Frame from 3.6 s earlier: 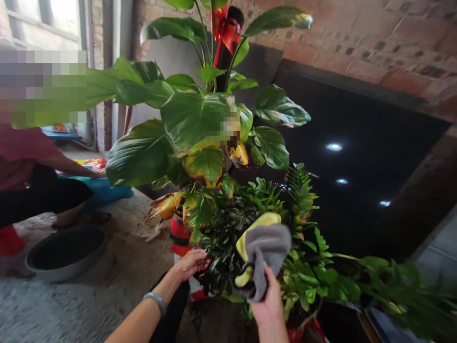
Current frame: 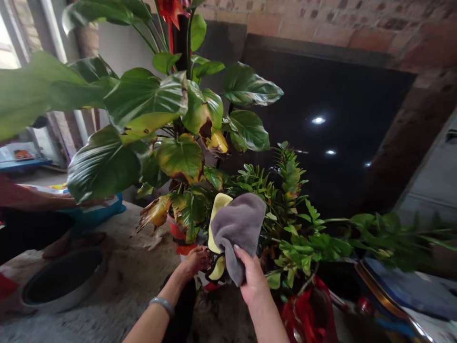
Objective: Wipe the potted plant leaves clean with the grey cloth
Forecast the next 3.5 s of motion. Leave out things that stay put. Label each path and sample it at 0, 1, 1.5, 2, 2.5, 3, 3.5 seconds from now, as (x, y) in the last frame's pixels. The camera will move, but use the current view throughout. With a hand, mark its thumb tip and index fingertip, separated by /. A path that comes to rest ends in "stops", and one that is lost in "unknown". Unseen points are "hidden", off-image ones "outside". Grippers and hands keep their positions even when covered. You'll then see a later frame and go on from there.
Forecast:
grey and yellow cloth: (236, 233) (236, 326) outside (250, 326) (252, 334) outside outside
right hand: (236, 252)/(235, 247) outside/(237, 342) outside/(263, 340) outside/(267, 319) outside outside (256, 333)/(247, 334)

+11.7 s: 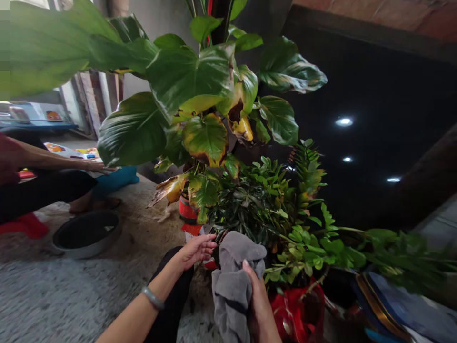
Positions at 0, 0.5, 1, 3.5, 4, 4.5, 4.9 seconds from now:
grey and yellow cloth: (236, 281) (238, 303) (259, 304) (222, 326) (245, 251) (262, 255) (259, 248)
left hand: (215, 237)/(217, 238) (230, 283)/(234, 273) (212, 315)/(229, 297) unknown
right hand: (246, 262)/(237, 262) (256, 284)/(254, 281) (282, 278)/(277, 263) (275, 285)/(270, 286) (319, 253)/(314, 247) (331, 241)/(336, 240) (330, 255)/(338, 250)

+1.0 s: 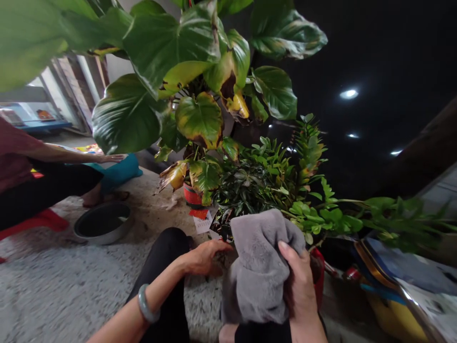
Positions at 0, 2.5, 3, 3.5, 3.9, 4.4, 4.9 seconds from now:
grey and yellow cloth: (261, 265) (230, 284) (246, 224) (262, 226) (258, 219) (262, 261) (242, 258)
right hand: (280, 242)/(276, 231) (274, 249)/(270, 251) (313, 218)/(309, 214) (325, 207)/(329, 206) (323, 219)/(331, 215) (324, 281)/(325, 264) (281, 252)/(279, 253)

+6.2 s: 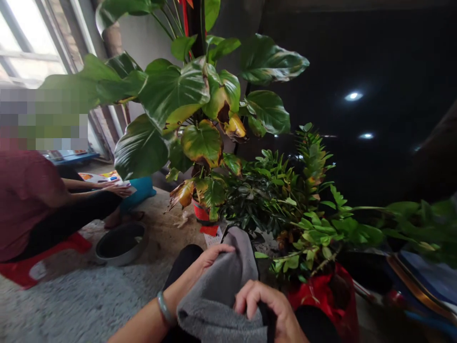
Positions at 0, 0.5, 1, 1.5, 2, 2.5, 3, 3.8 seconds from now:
grey and yellow cloth: (221, 291) (248, 276) (246, 279) (242, 294) (264, 255) (256, 235) (251, 228) (246, 243)
right hand: (248, 330)/(256, 317) (266, 282)/(271, 267) (242, 289)/(256, 264) (257, 286)/(254, 285) (272, 250)/(274, 241) (261, 221)/(256, 223) (252, 218)/(254, 219) (255, 230)/(253, 231)

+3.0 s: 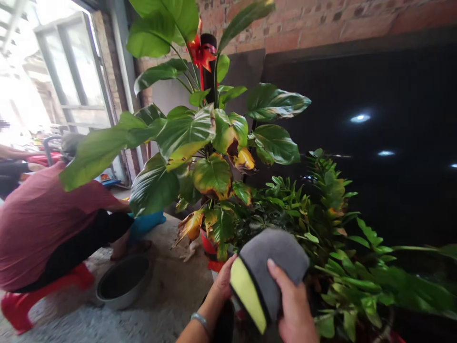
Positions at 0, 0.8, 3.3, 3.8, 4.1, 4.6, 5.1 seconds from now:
grey and yellow cloth: (268, 274) (264, 295) (262, 230) (317, 249) (246, 287) (256, 288) (271, 280)
right hand: (269, 262)/(271, 261) (273, 279)/(271, 278) (259, 232)/(267, 229) (302, 252)/(317, 244) (257, 306)/(258, 280) (263, 291)/(263, 273) (282, 279)/(283, 277)

